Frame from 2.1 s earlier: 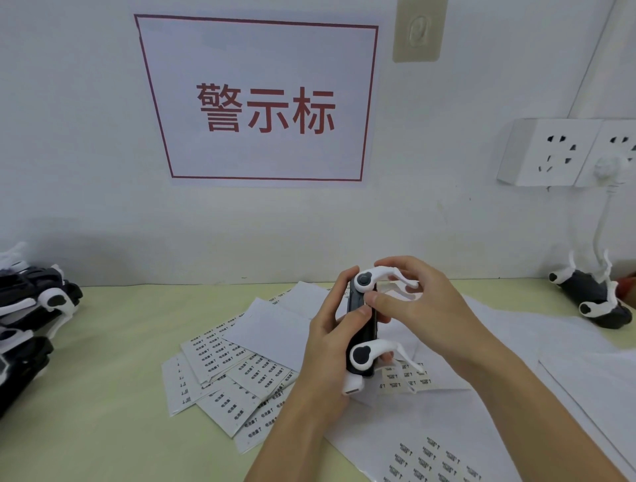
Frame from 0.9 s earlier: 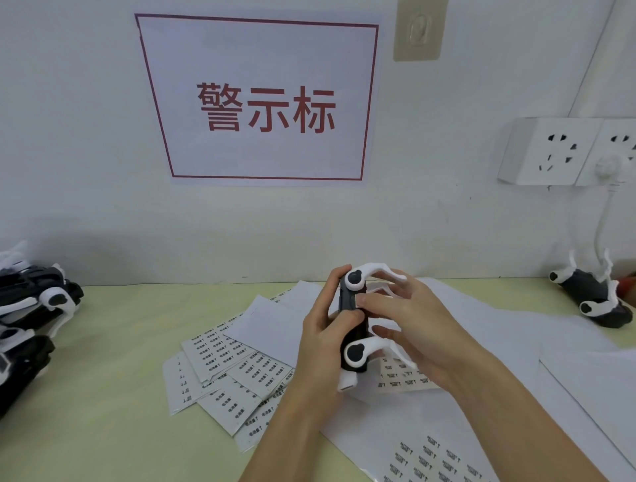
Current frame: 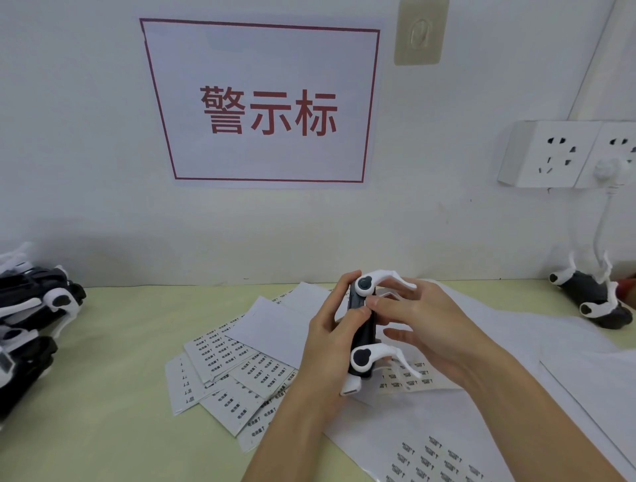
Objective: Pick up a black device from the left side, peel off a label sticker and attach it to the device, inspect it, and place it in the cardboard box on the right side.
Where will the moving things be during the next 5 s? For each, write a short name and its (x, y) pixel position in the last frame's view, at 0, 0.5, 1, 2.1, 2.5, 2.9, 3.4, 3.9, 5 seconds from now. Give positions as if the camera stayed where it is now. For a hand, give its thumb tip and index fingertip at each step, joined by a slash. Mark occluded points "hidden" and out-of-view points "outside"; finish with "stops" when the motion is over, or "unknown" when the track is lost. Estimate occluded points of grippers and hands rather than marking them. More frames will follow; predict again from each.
black robot dog toy with white legs: (362, 328) (364, 330) (366, 331) (373, 326) (378, 273) (365, 287) (384, 289) (394, 297) (396, 307)
left hand: (371, 308)/(369, 272) (367, 325)/(379, 278) (373, 326)/(384, 277) (376, 305)/(375, 267) (346, 287)/(355, 287) (325, 283)/(338, 278) (349, 292)/(343, 277) (357, 310)/(355, 286) (348, 285)/(353, 313)
right hand: (366, 300)/(357, 292) (372, 304)/(365, 297) (370, 307)/(365, 301) (385, 281)/(377, 275) (409, 251)/(405, 252) (396, 310)/(385, 271) (420, 305)/(403, 265) (431, 321)/(412, 265) (432, 294)/(404, 299)

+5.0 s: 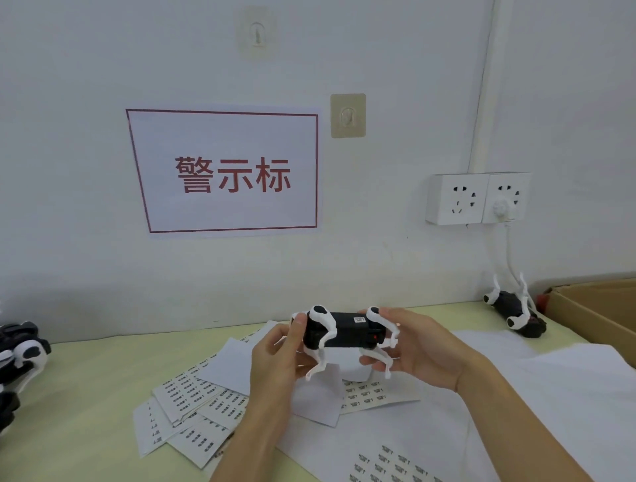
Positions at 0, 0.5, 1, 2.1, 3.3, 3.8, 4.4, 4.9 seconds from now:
black robot dog toy with white legs: (346, 330) (467, 291) hidden hidden hidden hidden hidden hidden
black robot dog toy with white legs: hidden hidden hidden hidden outside outside (136, 301) (282, 333)
left hand: (303, 313)/(311, 340) (304, 342)/(318, 358) unknown
right hand: (373, 315)/(354, 324) (496, 290)/(488, 294) unknown

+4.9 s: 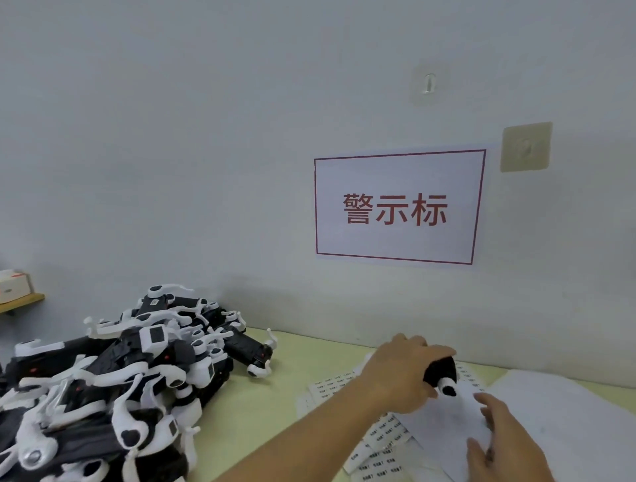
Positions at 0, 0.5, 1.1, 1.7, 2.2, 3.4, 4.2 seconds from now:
white sheet of label stickers: hidden hidden (527, 471) (528, 455) (539, 461) outside outside
left hand: (433, 383)/(450, 344) (489, 468)/(495, 443) (482, 437)/(476, 383) (480, 443)/(493, 408) (483, 451)/(489, 424) outside outside
right hand: (466, 443)/(471, 397) (514, 430)/(489, 403) (559, 444)/(572, 458) (547, 466)/(576, 410) outside/(598, 431) outside outside

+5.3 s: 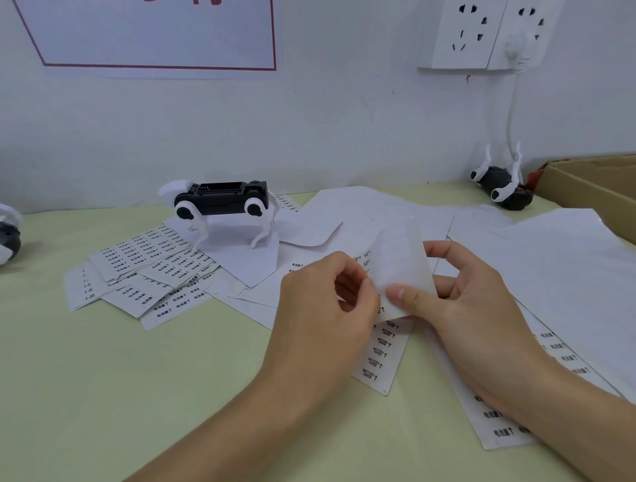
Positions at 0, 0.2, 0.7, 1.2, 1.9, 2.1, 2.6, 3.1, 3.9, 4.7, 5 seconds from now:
black robot dog toy with white legs: (221, 199) (221, 199) (221, 199) (221, 199) (221, 199) (221, 199) (221, 199) (221, 199) (221, 199) (227, 196) (258, 193)
small white label sticker: (370, 279) (368, 278) (358, 274) (349, 260) (360, 254) (362, 260) (368, 258) (365, 264) (385, 280) (382, 282) (386, 276)
left hand: (369, 279)/(374, 292) (371, 279)/(375, 294) (357, 275)/(364, 289) (351, 255)/(359, 271) (363, 260)/(363, 267) (378, 261)/(359, 265) (364, 259)/(375, 269) (359, 264)/(366, 279) (334, 248)/(357, 275) (218, 196)/(222, 191) (281, 203)/(268, 204)
right hand: (385, 286)/(401, 252) (386, 286)/(402, 250) (392, 279)/(416, 243) (399, 308)/(355, 278) (374, 326)/(334, 250) (379, 324)/(337, 262) (388, 315)/(348, 255) (377, 291)/(358, 251) (387, 276)/(386, 285) (382, 278)/(388, 295) (386, 274)/(388, 288)

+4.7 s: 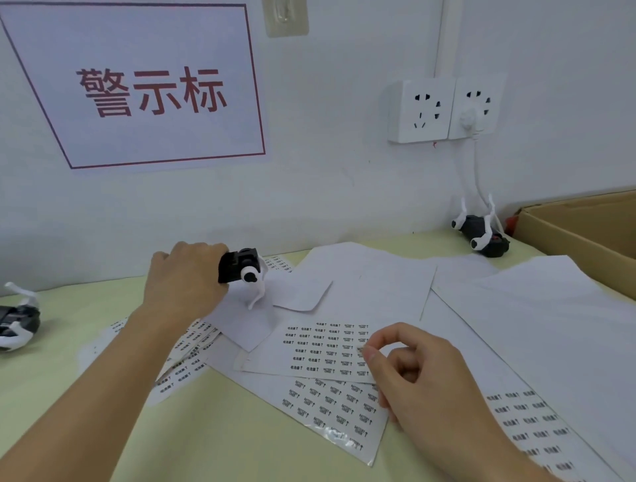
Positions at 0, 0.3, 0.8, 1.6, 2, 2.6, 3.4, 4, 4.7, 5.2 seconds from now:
black robot dog toy with white legs: (225, 268) (249, 272) (317, 325) (324, 335) (327, 347) (314, 351) stops
small white label sticker: (362, 350) (365, 344) (372, 338) (374, 329) (369, 339) (348, 323) stops
left hand: (217, 267)/(220, 263) (271, 277)/(259, 278) (346, 334)/(327, 271) (355, 334)/(347, 270) (348, 349)/(363, 276) (337, 348)/(364, 282) (346, 340)/(364, 281) (351, 328)/(364, 283) (347, 333)/(365, 286) (349, 335)/(370, 287)
right hand: (362, 346)/(367, 363) (366, 342)/(367, 357) (374, 334)/(372, 350) (372, 333)/(372, 337) (373, 339)/(370, 348) (344, 313)/(346, 323) (345, 317)/(346, 328) stops

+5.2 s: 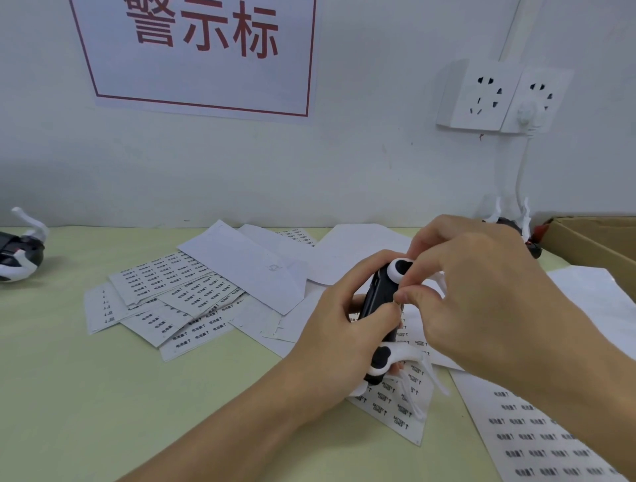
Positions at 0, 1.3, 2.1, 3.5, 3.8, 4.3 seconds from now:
left hand: (403, 310)/(431, 263) (384, 313)/(410, 248) (399, 329)/(418, 255) (399, 330)/(427, 258) (397, 330)/(423, 258) (394, 335)/(420, 260)
right hand: (398, 292)/(394, 304) (404, 284)/(384, 244) (384, 305)/(367, 262) (403, 313)/(372, 279) (395, 312)/(374, 274) (388, 307)/(373, 267)

